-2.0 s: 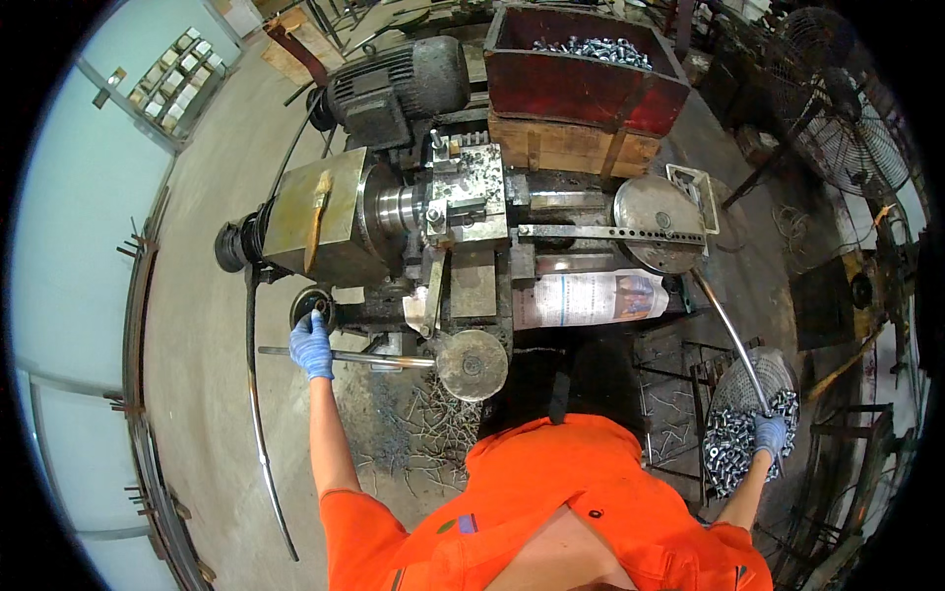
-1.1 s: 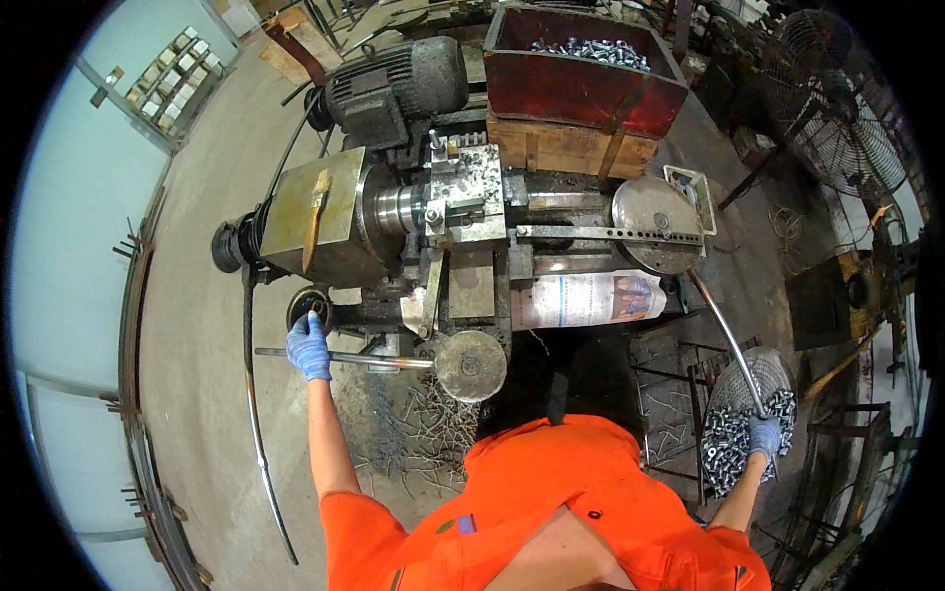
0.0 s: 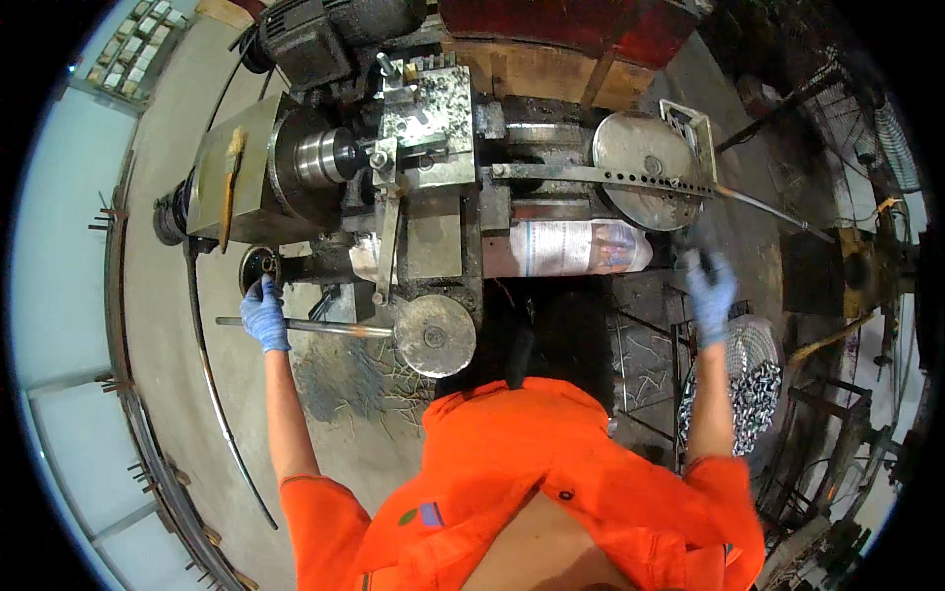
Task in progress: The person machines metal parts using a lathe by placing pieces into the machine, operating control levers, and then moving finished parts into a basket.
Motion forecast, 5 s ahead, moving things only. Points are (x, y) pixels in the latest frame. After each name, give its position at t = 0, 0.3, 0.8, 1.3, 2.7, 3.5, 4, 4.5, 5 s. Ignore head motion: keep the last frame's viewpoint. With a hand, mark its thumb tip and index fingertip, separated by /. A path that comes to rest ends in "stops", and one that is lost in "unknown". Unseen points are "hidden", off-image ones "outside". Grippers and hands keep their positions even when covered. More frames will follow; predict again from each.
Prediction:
long steel clamping lever: (208, 387) (208, 387) (208, 387) (208, 387) (208, 387) (208, 387) (208, 387) (236, 373) (213, 379)
small shiny metal part: hidden hidden hidden hidden (385, 133) (385, 133) (401, 126) (385, 129) outside
left hand: (267, 275)/(269, 280) (269, 264)/(270, 269) (271, 266)/(269, 269) (270, 268)/(269, 271) (346, 306)/(342, 306) (343, 316)/(334, 314) (200, 380)/(200, 383) (260, 379)/(260, 394) (230, 317)/(202, 304)
right hand: (690, 256)/(695, 247) (495, 281)/(497, 282) (495, 301)/(511, 297) (505, 334)/(513, 324) (749, 165)/(750, 166) (652, 120)/(658, 116) (354, 166)/(367, 139) (348, 176)/(381, 147) outside

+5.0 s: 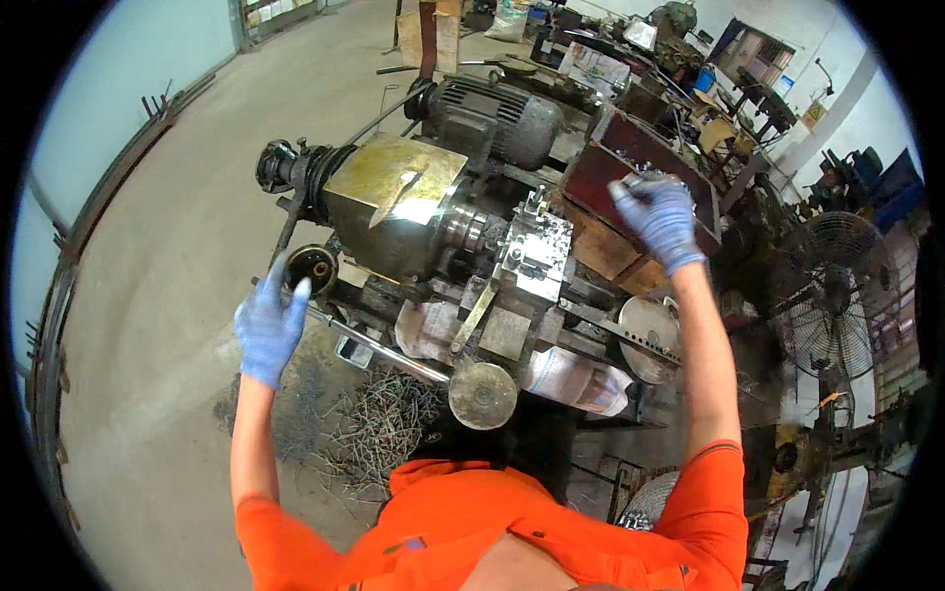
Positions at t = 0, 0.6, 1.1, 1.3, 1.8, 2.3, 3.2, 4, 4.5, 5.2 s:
wooden-handled brush: (394, 197) (446, 233) (462, 259) (423, 208) (405, 194) stops
long steel clamping lever: (281, 248) (281, 248) (281, 248) (281, 248) (281, 248) (281, 248) (281, 248) (281, 248) (281, 248) (252, 329)
small shiny metal part: (632, 182) (655, 353) (660, 381) (663, 386) (701, 457) hidden hidden hidden hidden hidden
small shiny metal part: hidden hidden hidden hidden hidden hidden (600, 377) (548, 368) (498, 300) (491, 238)
left hand: (306, 289)/(283, 259) (439, 250)/(437, 229) (461, 271)/(458, 258) (414, 225)/(411, 208) (344, 250)/(337, 239) (391, 292)/(385, 290) (597, 371)/(589, 396) (548, 368)/(537, 377) (457, 326)/(462, 314) (259, 356)/(244, 347)
right hand: (615, 193)/(630, 186) (649, 357)/(655, 350) (655, 381)/(661, 375) (658, 390)/(664, 384) (708, 453)/(708, 459) (651, 518)/(657, 519) (577, 409)/(591, 388) (543, 408)/(546, 378) (491, 341)/(501, 315) (476, 259)/(494, 250)

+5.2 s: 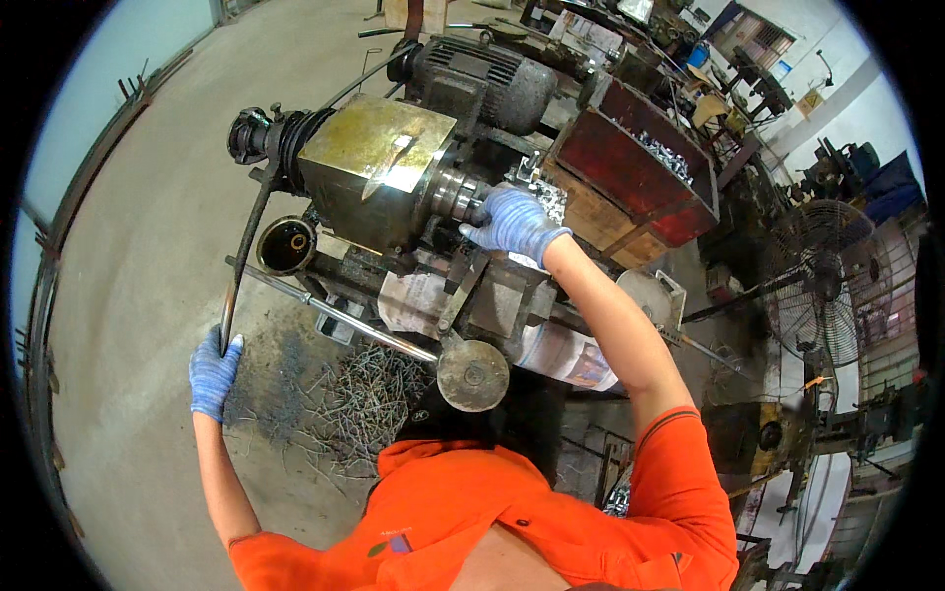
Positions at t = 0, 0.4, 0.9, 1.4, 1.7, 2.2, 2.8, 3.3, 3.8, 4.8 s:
steel feed lever on round disc: (712, 355) (712, 355) (712, 355) (712, 355) (712, 355) (708, 356) (675, 419) (672, 427) stops
long steel clamping lever: (227, 313) (224, 318) (172, 307) (196, 320) stops
lathe carriage with tool block: (543, 204) (543, 204) (543, 204) (543, 204) (543, 204) (543, 204) (522, 213) (516, 215) stops
left hand: (237, 339)/(221, 331) (230, 371)/(213, 360) (161, 339)/(155, 329) (245, 297)/(238, 296) (325, 323)/(317, 316) (277, 302)/(270, 296) (316, 262)/(307, 262) stops
right hand: (465, 229)/(484, 218) (459, 234)/(478, 217) (458, 227)/(486, 220) (550, 218)/(562, 212) (664, 309)/(671, 305) (700, 361)/(714, 350) (685, 456)/(691, 461) (678, 492)/(685, 496) stops

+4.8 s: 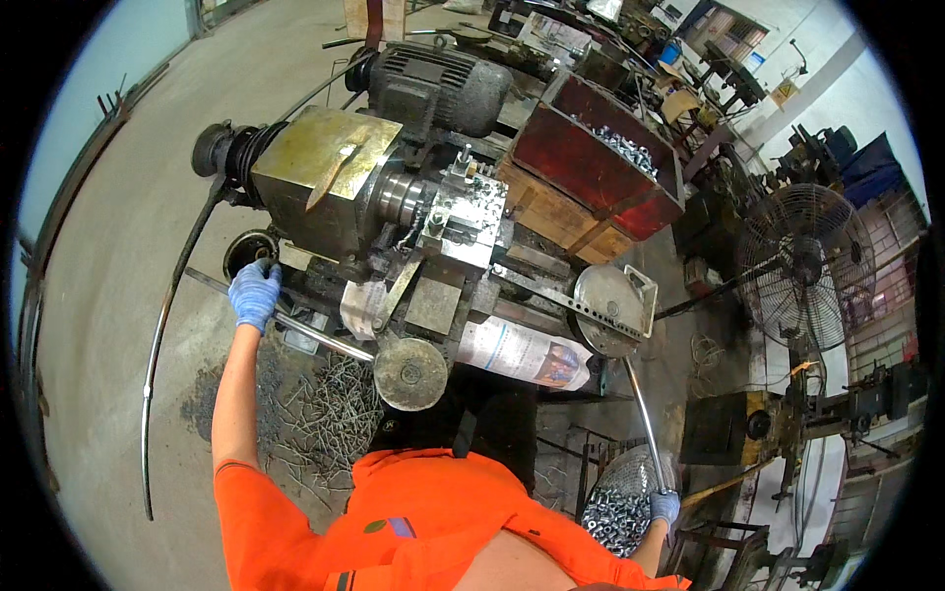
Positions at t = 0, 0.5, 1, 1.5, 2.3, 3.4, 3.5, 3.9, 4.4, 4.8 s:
steel feed lever on round disc: (648, 427) (647, 428) (645, 430) (644, 431) (643, 433) (640, 434) (640, 435) (648, 434) (684, 338) (691, 336)
left hand: (276, 266)/(268, 266) (276, 264)/(269, 265) (275, 265)/(267, 264) (274, 265)/(265, 263) (273, 264)/(267, 263) (272, 266)/(265, 264) (273, 267)/(265, 265) (269, 268)/(262, 265) (272, 271)/(268, 271) (252, 317)/(247, 315)
right hand: (657, 494)/(664, 496) (654, 495)/(664, 498) (652, 493)/(661, 501) (648, 499)/(659, 505) (645, 504)/(655, 507) (641, 505)/(652, 510) (642, 503)/(652, 508) (644, 462)/(655, 465) (674, 346)/(685, 343) (660, 363)/(676, 359)

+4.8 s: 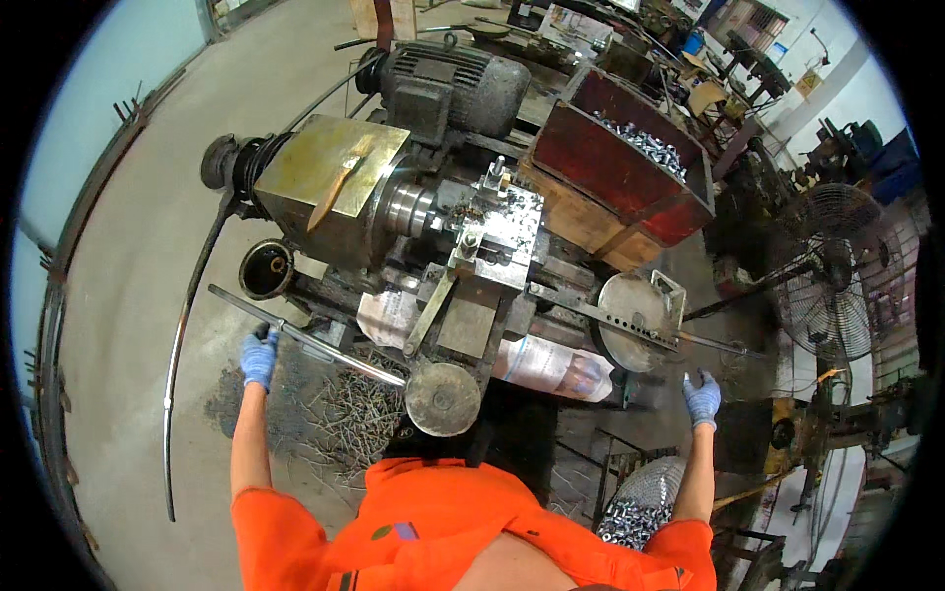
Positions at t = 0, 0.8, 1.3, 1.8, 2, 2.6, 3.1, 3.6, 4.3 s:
wooden-handled brush: (338, 183) (338, 183) (338, 183) (338, 183) (338, 183) (338, 183) (338, 183) (360, 205) (369, 205)
long steel clamping lever: (177, 343) (177, 343) (177, 343) (175, 332) (160, 332) (207, 353) (472, 428) stops
small shiny metal part: (439, 220) (439, 220) (439, 220) (439, 220) (428, 222) (428, 219) (598, 152) (620, 334) (652, 379)
left hand: (272, 327)/(268, 325) (313, 346)/(305, 343) (165, 349)/(159, 342) (182, 350)/(173, 357) (171, 344)/(163, 352) (234, 381)/(222, 394) (249, 294)/(226, 264) (362, 231)/(360, 206) (360, 234)/(358, 215)
right hand: (689, 375)/(704, 371) (498, 220)/(525, 224) (517, 209)/(524, 206) (475, 218)/(483, 210) (430, 232)/(444, 222) (422, 239)/(443, 218) (576, 173)/(595, 165) (613, 342)/(623, 327) (643, 381)/(649, 370)

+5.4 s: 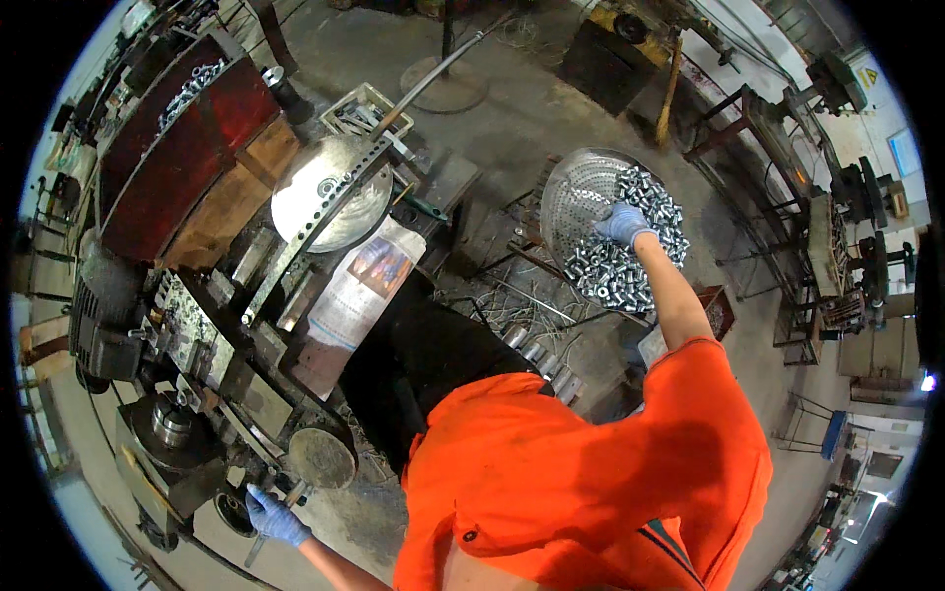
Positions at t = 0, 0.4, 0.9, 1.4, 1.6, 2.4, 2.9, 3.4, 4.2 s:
long steel clamping lever: (236, 569) (236, 569) (236, 569) (236, 569) (236, 569) (236, 569) (236, 569) outside outside
small shiny metal part: hidden hidden (591, 248) (596, 226) (557, 215) (312, 381) (196, 415) (185, 389) (180, 393)
left hand: (248, 485)/(261, 485) (248, 485)/(258, 483) (249, 485)/(257, 483) (249, 480)/(261, 480) (237, 468)/(241, 458) (311, 370)/(336, 376) (243, 551)/(237, 538) (316, 583)/(318, 581) outside
right hand: (594, 223)/(608, 221) (579, 254)/(593, 247) (585, 260)/(595, 251) (588, 237)/(594, 231) (555, 227)/(555, 226) (340, 420)/(326, 402) (220, 438)/(216, 406) (200, 411)/(199, 376) (202, 417)/(195, 382)

